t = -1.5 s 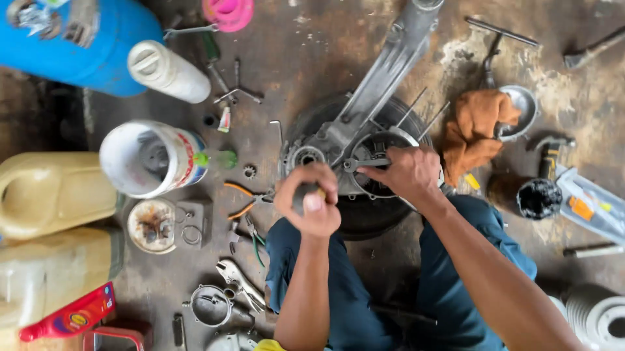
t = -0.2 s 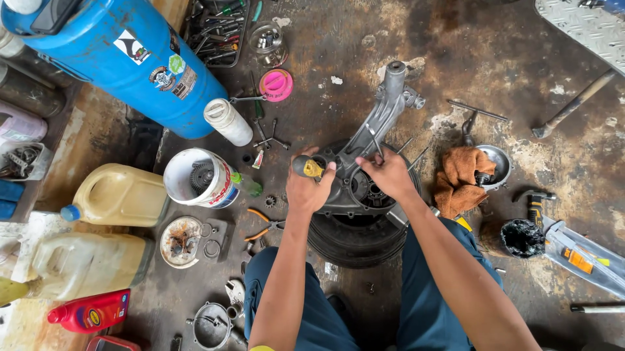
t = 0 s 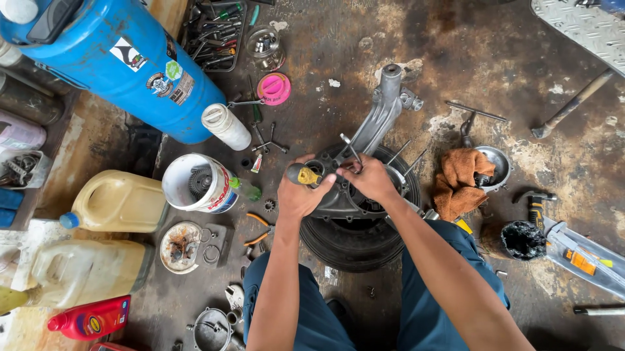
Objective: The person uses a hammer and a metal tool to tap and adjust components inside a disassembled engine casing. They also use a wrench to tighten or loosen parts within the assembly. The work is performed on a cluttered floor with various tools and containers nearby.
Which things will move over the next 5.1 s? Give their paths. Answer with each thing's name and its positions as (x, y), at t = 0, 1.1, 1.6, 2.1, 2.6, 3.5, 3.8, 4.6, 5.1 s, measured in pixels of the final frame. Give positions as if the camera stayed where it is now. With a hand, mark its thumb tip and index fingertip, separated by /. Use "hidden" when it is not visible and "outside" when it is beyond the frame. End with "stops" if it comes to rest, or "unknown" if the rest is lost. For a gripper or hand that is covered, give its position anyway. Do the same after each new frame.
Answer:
metal file with black and yellow handle: (306, 176) (301, 188) (298, 181) (300, 182) (301, 182) (300, 200) stops
silver combination wrench: (353, 153) (371, 144) (364, 179) (360, 181) (363, 181) stops
grey aluminium engine casing: (355, 171) (346, 176) (343, 174) (343, 174) (343, 174) (345, 181) stops
left hand: (332, 181)/(312, 158) (324, 192)/(301, 176) (319, 182)/(306, 169) (323, 178)/(310, 174) (328, 187)/(300, 176) (294, 217)/(291, 220) (287, 210)/(293, 212) stops
right hand: (341, 173)/(360, 173) (361, 164)/(364, 166) (363, 184)/(377, 182) (357, 180)/(372, 182) (359, 188)/(376, 183) (356, 188)/(375, 173) (358, 194)/(379, 183) stops

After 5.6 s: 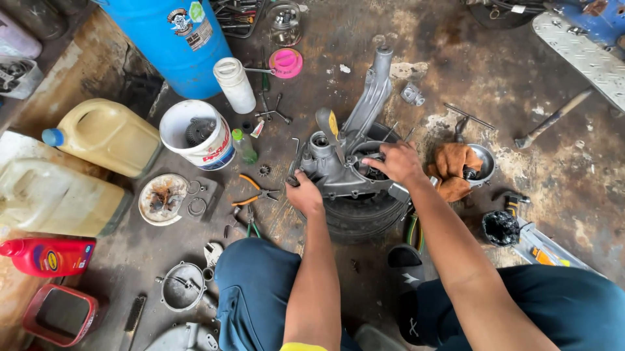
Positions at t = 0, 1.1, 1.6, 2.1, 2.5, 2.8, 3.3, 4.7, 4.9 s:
metal file with black and yellow handle: (333, 132) (333, 132) (333, 132) (333, 132) (326, 140) stops
left hand: (297, 171)/(300, 176) (292, 173)/(292, 179) (286, 172)/(274, 179) (348, 165)/(300, 142) (346, 176)/(299, 151) (340, 175)/(300, 152) (338, 172)/(299, 151) stops

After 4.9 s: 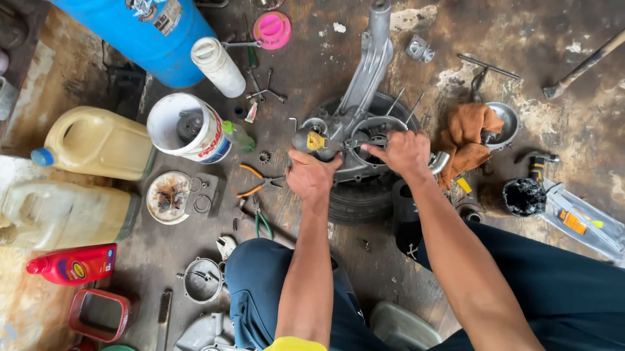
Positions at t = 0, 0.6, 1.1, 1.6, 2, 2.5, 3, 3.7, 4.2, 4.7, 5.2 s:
metal file with black and yellow handle: (313, 141) (313, 141) (318, 136) (310, 140) (317, 130) (319, 138) (315, 147) (342, 81) (327, 101) (358, 157) (349, 236)
silver combination wrench: (373, 142) (373, 141) (378, 142) (378, 138) (381, 132) (382, 129) (384, 131) (383, 128) (391, 120) (382, 120) hidden
left hand: (336, 159)/(290, 146) (336, 156)/(288, 145) (339, 162)/(293, 145) (337, 147)/(275, 133) (331, 131)/(325, 120) (332, 136)/(331, 131) (326, 131)/(324, 144) (354, 34)/(337, 64) (342, 58)/(329, 89) (368, 113)/(353, 130) (278, 152)/(278, 159)
right hand: (368, 147)/(393, 148) (367, 146)/(394, 148) (369, 150)/(392, 151) (370, 143)/(388, 146) (373, 136)/(390, 143) (372, 134)/(393, 142) (378, 133)/(396, 144) (375, 129)/(396, 145) (384, 124)/(402, 137) (351, 151)/(376, 148) (336, 244)/(347, 231)

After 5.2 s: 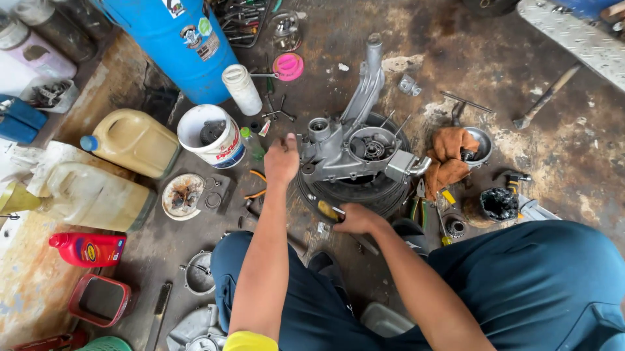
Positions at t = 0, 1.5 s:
metal file with black and yellow handle: (347, 224) (321, 238)
left hand: (292, 135)/(290, 146) (311, 150)/(296, 142)

